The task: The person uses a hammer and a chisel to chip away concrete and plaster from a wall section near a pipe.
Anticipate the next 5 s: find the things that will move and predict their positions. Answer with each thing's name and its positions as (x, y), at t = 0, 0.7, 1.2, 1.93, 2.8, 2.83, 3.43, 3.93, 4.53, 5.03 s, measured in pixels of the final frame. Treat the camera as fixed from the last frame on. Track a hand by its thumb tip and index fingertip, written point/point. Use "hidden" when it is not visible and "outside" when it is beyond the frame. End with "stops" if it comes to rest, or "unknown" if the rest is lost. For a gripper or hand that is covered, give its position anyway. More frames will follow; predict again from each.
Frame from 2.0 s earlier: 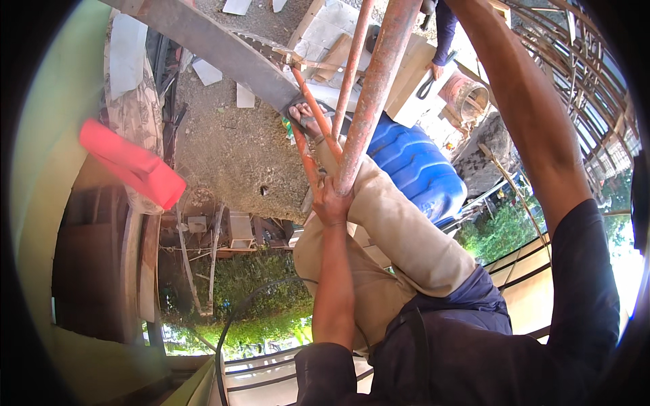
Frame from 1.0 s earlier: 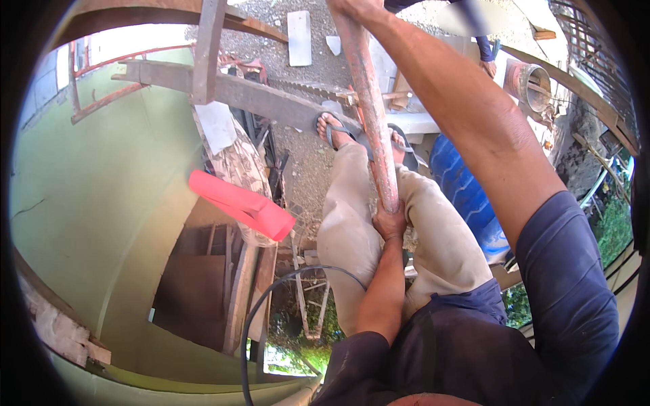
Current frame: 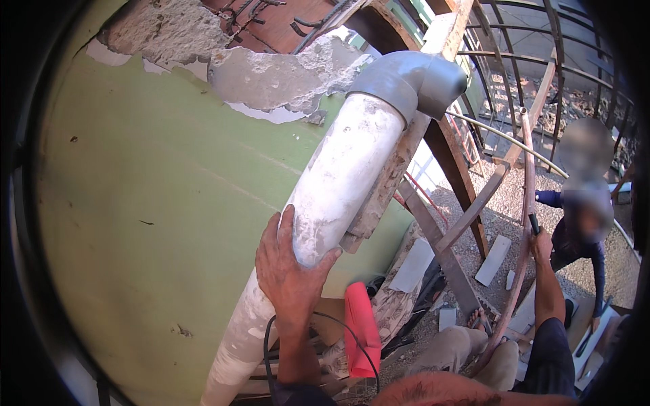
ball-peen hammer with black and orange handle: (536, 231) (553, 314) (614, 227) (474, 141) (497, 235) (496, 230) (419, 329) (455, 280) (470, 246) (484, 258)
ribbed steel chisel: hidden hidden hidden hidden hidden hidden (437, 259) (480, 226) (475, 205) (449, 200)
left hand: (330, 255)/(288, 210) (337, 249)/(295, 196) (337, 252)/(297, 198) (98, 185)/(105, 178) (37, 286)/(31, 224) (45, 269)/(49, 215) (426, 229)/(469, 259) (466, 198)/(501, 246) (484, 232)/(499, 209) (451, 225)/(465, 224)
right hand: (534, 230)/(539, 228) (545, 297)/(552, 305) (570, 164)/(578, 177) (394, 116)/(423, 125) (439, 189)/(451, 196) (439, 189)/(450, 195) (397, 354)/(370, 335) (441, 364)/(408, 340) (459, 290)/(463, 243) (454, 295)/(455, 256)

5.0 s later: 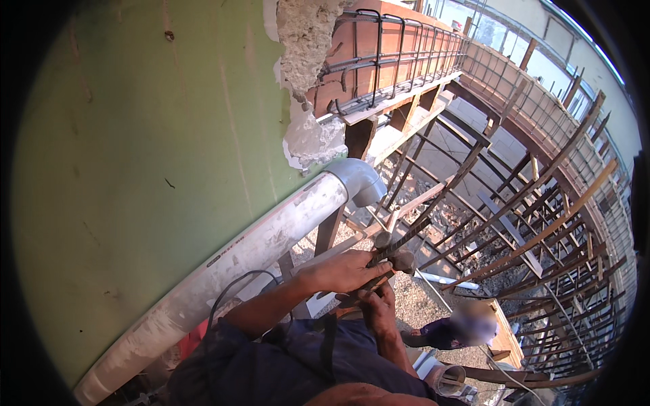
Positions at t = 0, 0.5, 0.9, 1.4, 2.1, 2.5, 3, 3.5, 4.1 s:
ball-peen hammer with black and orange handle: (378, 278) (408, 285) (392, 288) (466, 252) (512, 219) (563, 280) (561, 278) (572, 287) (583, 305)
ribbed steel chisel: (381, 257) (433, 120) (377, 73) (368, 74) (371, 63) stops
left hand: (386, 264)/(378, 265) (460, 117)/(435, 112) (403, 71)/(378, 74) (390, 67)/(367, 73) (389, 56)/(362, 69) (397, 60)/(367, 70) (391, 58)/(362, 70) (386, 54)/(368, 63) (388, 54)/(368, 65)
right hand: (366, 289)/(363, 276) (402, 281)/(405, 278) (385, 285)/(385, 287) (455, 243)/(445, 250) (513, 190)/(493, 207) (582, 254)/(552, 269) (577, 252)/(549, 265) (591, 263)/(563, 279) (609, 290)/(584, 296)

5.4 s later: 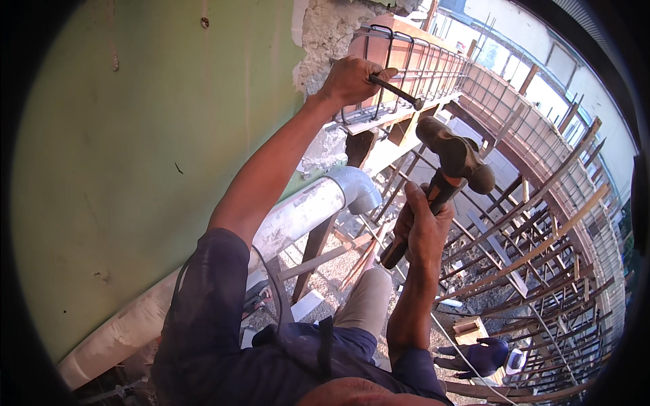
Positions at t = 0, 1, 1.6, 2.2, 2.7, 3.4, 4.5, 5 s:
ball-peen hammer with black and orange handle: (435, 197) (401, 180) (465, 237) (481, 239) (411, 168) (437, 228) (551, 227) (560, 239)
ribbed steel chisel: (375, 79) (357, 96) (385, 73) (372, 80) (371, 81) (401, 97) (400, 39) (404, 41)
left hand: (394, 68)/(370, 74) (379, 92)/(360, 95) (408, 68)/(387, 78) (396, 71)/(374, 81) (395, 78)/(373, 84) (426, 100)/(403, 100) (418, 39)/(394, 44) (421, 42)/(399, 47)
right hand: (418, 181)/(423, 203) (383, 168)/(384, 187) (447, 216)/(443, 232) (453, 186)/(442, 205) (407, 159)/(400, 181) (419, 213)/(419, 231) (545, 183)/(524, 215) (566, 203)/(545, 228)

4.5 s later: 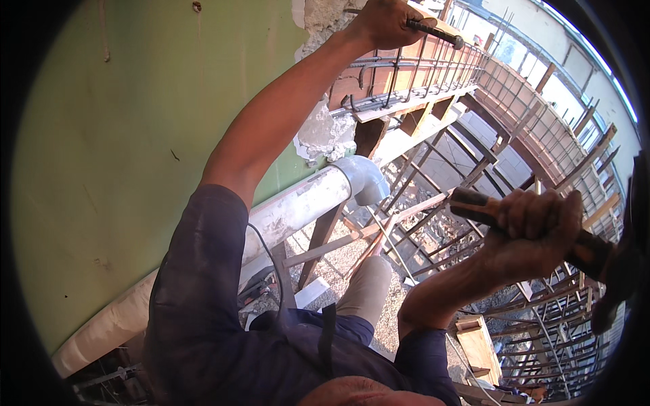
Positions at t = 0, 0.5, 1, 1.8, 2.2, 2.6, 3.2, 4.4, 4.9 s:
ball-peen hammer with black and orange handle: (564, 240) (572, 253) (560, 231) (553, 209) (602, 294) (507, 177) (510, 180) (562, 227) (508, 176)
left hand: (427, 24)/(401, 29) (430, 28)/(407, 33) (430, 27)/(407, 31) (434, 30)/(417, 33) (428, 28)/(413, 30) (427, 31)/(405, 32) (430, 27)/(403, 28) (419, 34)/(402, 32) (424, 38)/(404, 35)
right hand: (561, 189)/(536, 222) (582, 213)/(557, 239) (562, 191)/(544, 222) (588, 203)/(563, 219) unknown

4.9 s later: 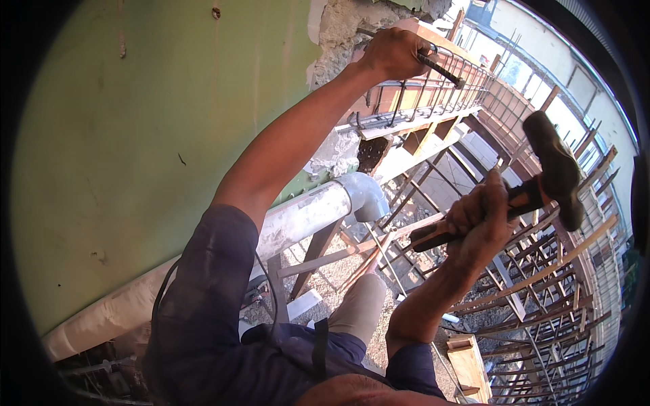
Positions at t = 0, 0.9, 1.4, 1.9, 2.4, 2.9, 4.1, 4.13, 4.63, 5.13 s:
ball-peen hammer with black and orange handle: (508, 205) (469, 240) (509, 262) (547, 246) (440, 191) (504, 258) (541, 306) (541, 303) (522, 280) (535, 293)
ribbed steel chisel: (415, 55) (429, 90) (434, 65) (438, 50) (411, 64) (428, 70) stops
left hand: (437, 63)/(417, 59) (445, 103)/(429, 96) (452, 73)/(432, 68) (456, 58)/(436, 54) (430, 71)/(411, 70) (450, 82)/(430, 78) (449, 83)/(430, 78) (449, 82)/(430, 78) (451, 76)/(424, 72) (447, 78)/(426, 73)
right hand: (504, 178)/(493, 209) (454, 218)/(450, 235) (503, 229)/(486, 252) (552, 216)/(532, 237) (419, 171)/(418, 191) (502, 229)/(487, 249) (571, 324)/(544, 329) (570, 317)/(542, 323) (551, 272)/(522, 278) (562, 287)/(535, 297)

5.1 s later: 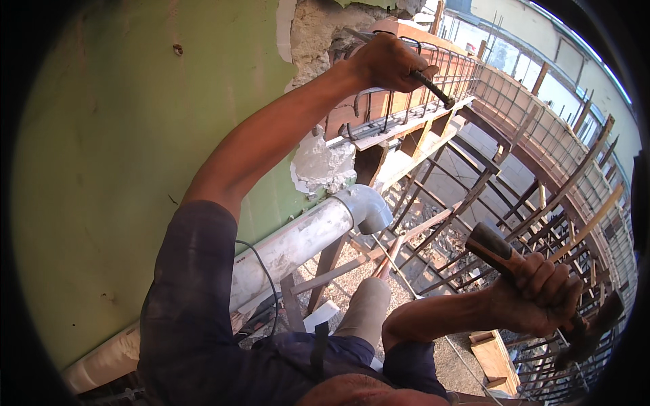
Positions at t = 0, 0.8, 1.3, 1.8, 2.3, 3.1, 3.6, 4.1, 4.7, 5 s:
ball-peen hammer with black and orange handle: (546, 294) (481, 205) (528, 254) (560, 280) (568, 290) (447, 173) (533, 232) (579, 267) (548, 238) (462, 204)
ribbed steel chisel: (404, 66) (409, 62) (408, 60) (404, 59) (401, 57) (407, 55) (408, 51) (409, 50) (406, 48) (384, 79)
left hand: (428, 74)/(405, 72) (430, 73)/(407, 72) (432, 67)/(407, 68) (421, 68)/(412, 67) (426, 61)/(407, 61) (425, 64)/(404, 64) (426, 61)/(405, 58) (433, 57)/(411, 54) (423, 55)/(403, 54) (408, 85)/(387, 87)
right hand: (574, 284)/(546, 298) (489, 200)/(471, 224) (544, 226)/(518, 244) (584, 271)/(557, 283) (592, 282)/(568, 293) (451, 168)/(448, 191) (533, 186)/(510, 212) (607, 252)/(579, 268) (559, 197)/(535, 216) (444, 183)/(443, 206)

